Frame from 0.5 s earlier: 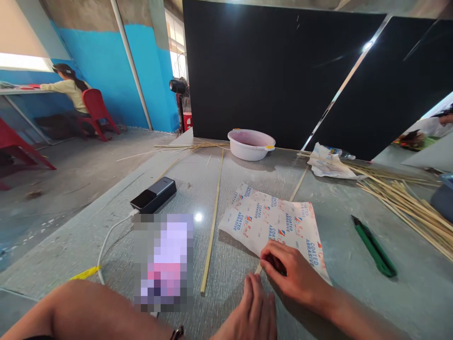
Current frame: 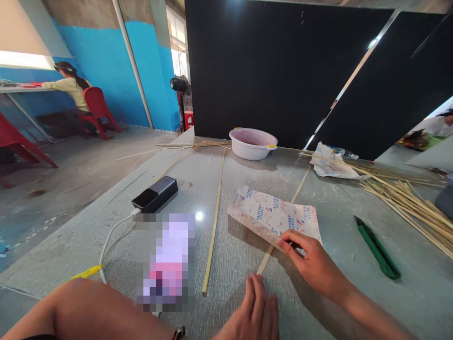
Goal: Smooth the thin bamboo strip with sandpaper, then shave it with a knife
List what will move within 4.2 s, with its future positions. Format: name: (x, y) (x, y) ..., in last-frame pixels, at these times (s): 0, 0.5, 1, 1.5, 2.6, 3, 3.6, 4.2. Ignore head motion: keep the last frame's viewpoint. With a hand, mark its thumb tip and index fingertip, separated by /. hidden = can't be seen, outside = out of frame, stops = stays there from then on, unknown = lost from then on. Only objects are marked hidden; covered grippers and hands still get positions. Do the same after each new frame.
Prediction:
printed sandpaper sheet: (275, 218) (274, 219) (271, 225) (272, 226) (276, 224) (274, 227) (274, 224) (265, 229)
right hand: (278, 241)/(280, 252) (276, 237)/(278, 249) (306, 245)/(323, 263) (305, 262)/(317, 278) (273, 267)/(266, 280) (275, 266)/(267, 278) (277, 256)/(271, 269) (273, 269)/(267, 283)

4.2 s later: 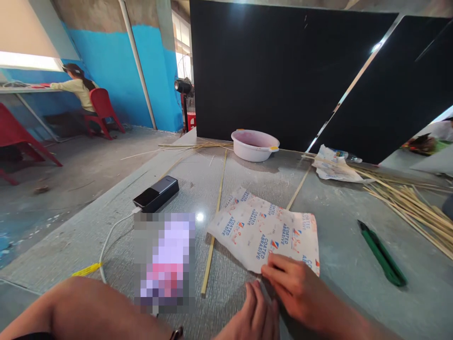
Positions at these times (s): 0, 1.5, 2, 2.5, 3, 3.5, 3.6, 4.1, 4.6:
printed sandpaper sheet: (265, 231) (271, 225) (260, 229) (251, 234) (258, 233) (270, 226) (264, 233) (271, 225) (263, 231)
left hand: (278, 326)/(270, 298) (269, 324)/(284, 304) (269, 326)/(283, 306) (272, 324)/(283, 305) (275, 325)/(276, 299) (272, 327)/(281, 303) (275, 327)/(278, 301) stops
right hand: (273, 272)/(266, 286) (269, 263)/(269, 279) (267, 265)/(267, 280) (265, 280)/(267, 287) (266, 273)/(264, 286) (269, 266)/(264, 278) (267, 271)/(265, 285) (270, 267)/(265, 279) (269, 266)/(266, 279)

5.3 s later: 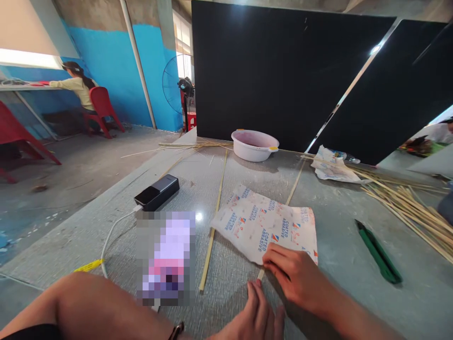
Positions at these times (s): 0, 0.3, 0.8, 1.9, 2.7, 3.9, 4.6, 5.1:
printed sandpaper sheet: (266, 226) (262, 231) (271, 222) (266, 224) (285, 220) (264, 227) (276, 221) (277, 222)
left hand: (273, 325)/(281, 301) (271, 325)/(281, 301) (272, 324)/(280, 299) (271, 323)/(280, 301) (271, 326)/(279, 302) (274, 322)/(277, 297) (278, 325)/(281, 301) (262, 317)/(263, 300)
right hand: (270, 259)/(266, 270) (268, 263)/(265, 275) (267, 259)/(265, 271) (266, 256)/(268, 266) (272, 250)/(270, 261) (265, 268)/(263, 279) (274, 251)/(273, 262) (274, 252)/(273, 263)

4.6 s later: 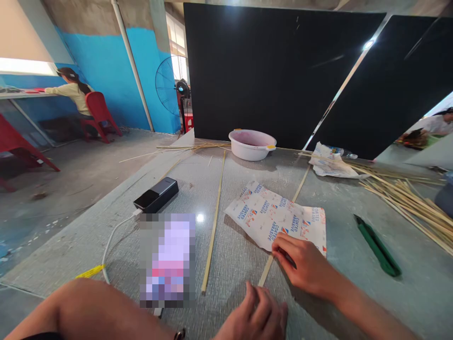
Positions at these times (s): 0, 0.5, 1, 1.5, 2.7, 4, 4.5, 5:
printed sandpaper sheet: (277, 219) (277, 219) (277, 219) (264, 229) (274, 225) (272, 227) (267, 227) (268, 236)
left hand: (281, 322)/(283, 298) (266, 315)/(266, 298) (276, 310)/(271, 295) (264, 309)/(267, 290) (266, 321)/(273, 295) (266, 322)/(278, 301) (269, 320)/(257, 289) (278, 323)/(269, 319)
right hand: (275, 249)/(275, 260) (276, 250)/(275, 260) (275, 250)/(274, 260) (270, 265)/(268, 277) (274, 269)/(269, 282) (271, 268)/(267, 281) (272, 265)/(268, 277) (270, 271)/(268, 284)

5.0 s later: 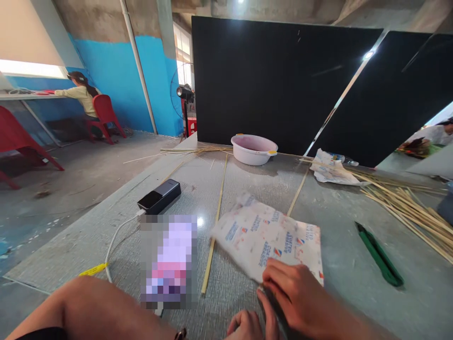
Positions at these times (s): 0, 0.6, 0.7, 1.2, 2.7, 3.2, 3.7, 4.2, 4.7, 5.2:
printed sandpaper sheet: (269, 239) (271, 234) (263, 236) (272, 236) (268, 231) (266, 229) (258, 230) (252, 236) (267, 217) (256, 231)
thin bamboo strip: (292, 205) (290, 203) (292, 203) (291, 204) (286, 201) (287, 200) (289, 195) (288, 196) (285, 193) (285, 198)
left hand: (278, 327)/(269, 322) (273, 322)/(286, 313) (272, 324)/(288, 316) (267, 328)/(273, 304) (276, 329)/(283, 311) (266, 336)/(267, 300) (269, 334)/(282, 313) (257, 320)/(248, 286) (251, 307)/(245, 284) (265, 330)/(282, 316)
right hand: (271, 274)/(269, 288) (272, 273)/(270, 287) (272, 274)/(269, 287) (271, 272)/(270, 285) (270, 274)/(267, 288) (273, 277)/(267, 291) (276, 282)/(270, 294) (270, 267)/(267, 280) (273, 254)/(270, 265) (270, 261)/(266, 272)

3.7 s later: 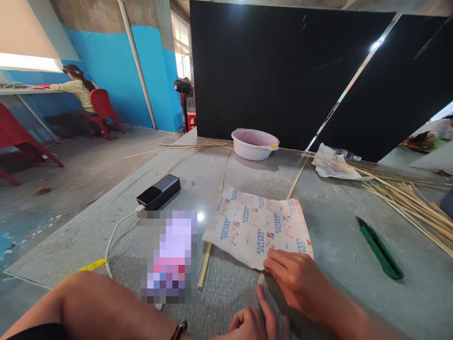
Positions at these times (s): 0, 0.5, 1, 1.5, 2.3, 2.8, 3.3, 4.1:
printed sandpaper sheet: (258, 228) (252, 234) (267, 214) (256, 229) (255, 229) (260, 225) stops
thin bamboo strip: (290, 193) (289, 194) (286, 190) (286, 195) (281, 196) (279, 194) (274, 196) (273, 195)
left hand: (268, 330)/(281, 310) (256, 317)/(248, 283) (250, 304)/(244, 281) (264, 327)/(281, 313) (265, 329)/(274, 297) (263, 319)/(259, 282) (275, 319)/(274, 299) (268, 316)/(265, 303)
right hand: (276, 279)/(269, 291) (270, 265)/(267, 277) (273, 251)/(269, 262) (270, 259)/(266, 270) (266, 264)/(266, 276) (268, 271)/(264, 286) (268, 268)/(265, 282) (267, 267)/(266, 280)

